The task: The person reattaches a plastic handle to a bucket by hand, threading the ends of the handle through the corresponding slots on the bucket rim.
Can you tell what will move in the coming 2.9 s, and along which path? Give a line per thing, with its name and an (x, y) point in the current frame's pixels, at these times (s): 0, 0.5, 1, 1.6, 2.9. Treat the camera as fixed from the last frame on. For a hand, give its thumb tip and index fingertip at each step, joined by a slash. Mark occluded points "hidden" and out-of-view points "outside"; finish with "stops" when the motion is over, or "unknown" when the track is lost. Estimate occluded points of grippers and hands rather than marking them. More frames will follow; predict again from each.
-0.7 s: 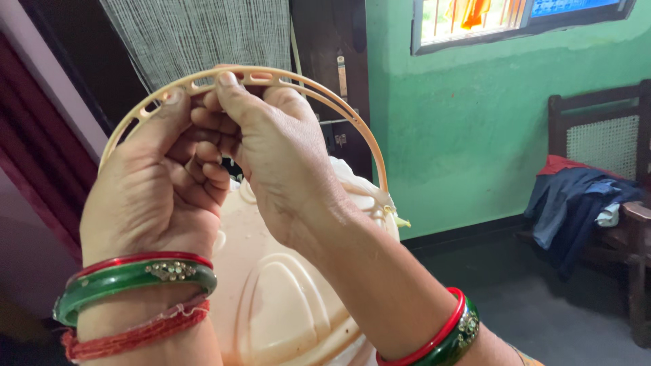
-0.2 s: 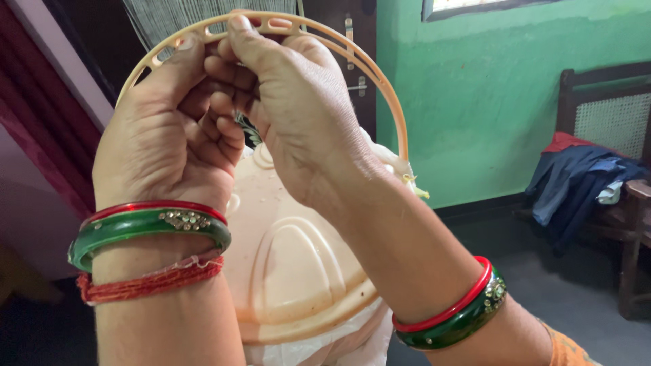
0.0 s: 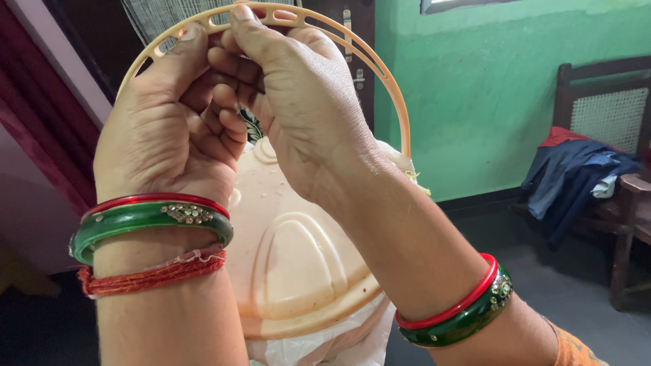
left hand: (193, 28)/(205, 43) (191, 24)/(205, 40) (198, 31)/(210, 50) (199, 50)/(211, 65) (214, 44)/(232, 58)
right hand: (242, 8)/(228, 28) (239, 8)/(224, 24) (226, 17)/(218, 32) (223, 43)/(222, 59) (242, 44)/(236, 63)

